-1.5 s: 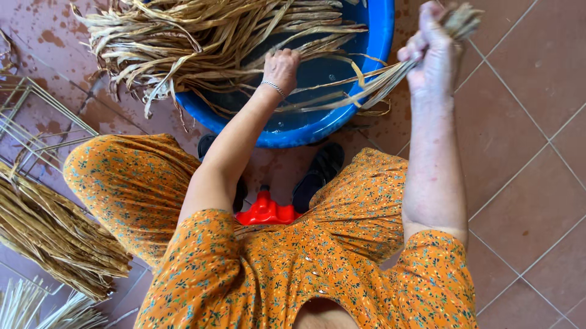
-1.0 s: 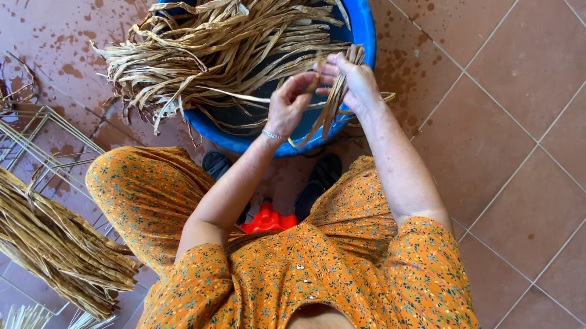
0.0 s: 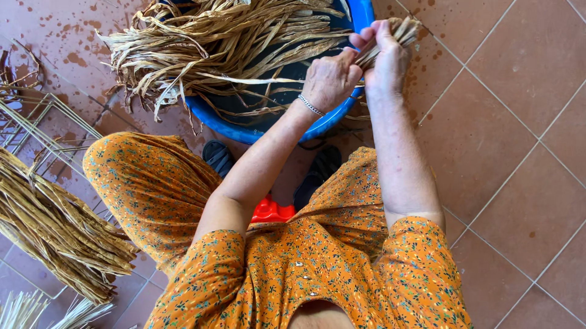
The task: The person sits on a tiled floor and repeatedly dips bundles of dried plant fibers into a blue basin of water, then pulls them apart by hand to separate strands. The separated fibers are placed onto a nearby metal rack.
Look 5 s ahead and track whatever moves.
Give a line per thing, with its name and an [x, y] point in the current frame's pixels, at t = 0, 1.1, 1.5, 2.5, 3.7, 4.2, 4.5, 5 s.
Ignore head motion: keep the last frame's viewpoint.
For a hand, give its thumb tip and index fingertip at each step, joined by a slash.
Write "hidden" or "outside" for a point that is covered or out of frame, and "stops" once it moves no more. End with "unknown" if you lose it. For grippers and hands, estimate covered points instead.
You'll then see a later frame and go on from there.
small bundle of tan plant fibers: [368, 57] [382, 77] [360, 86] [337, 75] [406, 72] [405, 84] [403, 91] [385, 76]
left hand: [353, 63]/[352, 59] [261, 109]/[258, 103] [299, 84]/[304, 71] [319, 65]/[322, 65] [331, 110]/[327, 107] [257, 116]/[257, 114] [236, 110]/[236, 112] [281, 83]/[282, 79]
right hand: [386, 22]/[377, 29] [441, 28]/[428, 28] [379, 46]/[370, 48] [330, 45]/[324, 43] [515, 21]/[505, 16] [553, 59]/[545, 60] unknown

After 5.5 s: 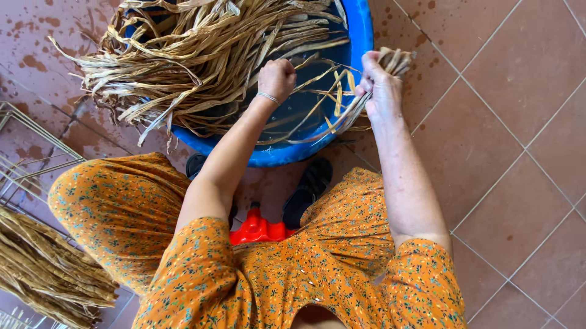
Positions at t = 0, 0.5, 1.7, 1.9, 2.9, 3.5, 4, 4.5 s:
small bundle of tan plant fibers: [357, 104] [341, 100] [360, 83] [375, 89] [358, 98] [355, 113] [351, 98] [338, 101]
left hand: [293, 72]/[293, 69] [307, 93]/[314, 74] [333, 105]/[333, 107] [316, 124]/[313, 126] [272, 81]/[275, 73] [301, 61]/[304, 49] [321, 94]/[326, 85] [333, 74]/[336, 82]
right hand: [371, 54]/[371, 58] [344, 51]/[340, 48] [420, 15]/[409, 18] [477, 18]/[467, 18] [400, 50]/[389, 47] [365, 58]/[357, 66] [358, 47]/[352, 45] [349, 49]/[333, 53]

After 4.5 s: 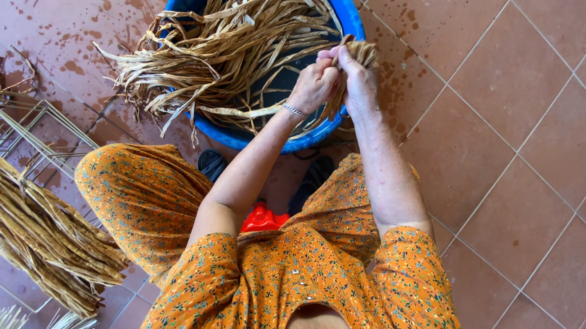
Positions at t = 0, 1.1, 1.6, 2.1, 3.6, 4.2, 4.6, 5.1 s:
small bundle of tan plant fibers: [337, 91] [385, 100] [372, 115] [403, 106] hidden [360, 40] [318, 48] [271, 105]
left hand: [332, 68]/[335, 77] [302, 132]/[299, 130] [235, 124]/[231, 122] [247, 113]/[246, 96] [273, 128]/[279, 92] [369, 57]/[371, 57] [267, 51]/[259, 42] [264, 123]/[262, 119]
right hand: [345, 46]/[332, 51] [494, 71]/[489, 67] [523, 111]/[518, 120] [508, 97]/[510, 109] unknown

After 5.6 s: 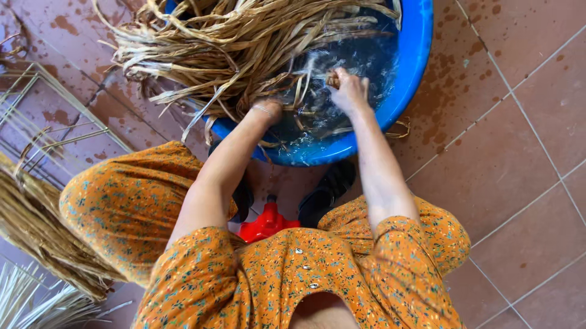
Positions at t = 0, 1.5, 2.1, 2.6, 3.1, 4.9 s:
small bundle of tan plant fibers: [307, 91] outside outside outside hidden hidden
right hand: [335, 69]/[339, 61] outside [15, 270]/outside [49, 302]/outside [50, 214]/[27, 214] [258, 121]/[275, 118]

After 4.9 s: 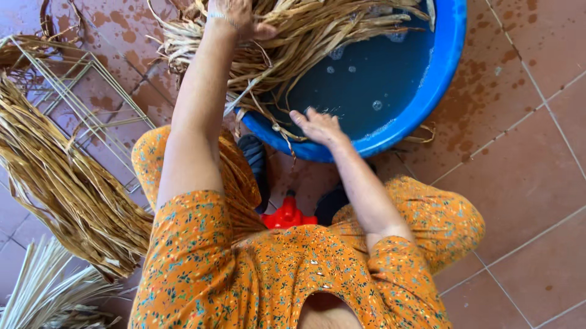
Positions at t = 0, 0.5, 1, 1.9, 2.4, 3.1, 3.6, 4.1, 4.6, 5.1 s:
large heap of tan plant fibers: hidden [279, 43] [272, 46] [251, 53] stops
single tan fiber strand: hidden hidden hidden [260, 74] [276, 119] [303, 118] [324, 106] [389, 120] [415, 116] [412, 125]
right hand: [292, 114]/[307, 113] [231, 104]/[236, 83] [194, 67]/[203, 25] [341, 83]/[332, 84] [383, 70]/[373, 66] [412, 69]/[390, 66] [453, 48]/[438, 52] [575, 60]/[564, 54] outside outside

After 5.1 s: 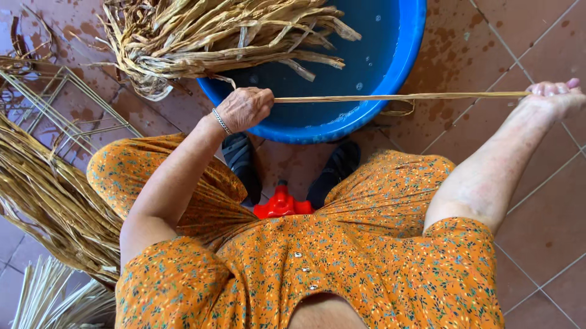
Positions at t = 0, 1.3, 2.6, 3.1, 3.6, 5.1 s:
single tan fiber strand: [389, 97] [360, 110] [351, 50] [375, 61] [370, 89] [392, 76]
single tan fiber strand: hidden hidden hidden [254, 63] [250, 102] [300, 94]
left hand: [267, 105]/[265, 102] [342, 75]/[343, 90] [262, 94]/[261, 89] [302, 68]/[301, 53] [304, 98]/[301, 100] [362, 108]/[354, 105]
right hand: outside/[578, 82] [355, 49]/[349, 55] [344, 72]/[353, 74] [329, 60]/[322, 67] [324, 61]/[321, 61] [544, 23]/[540, 12]

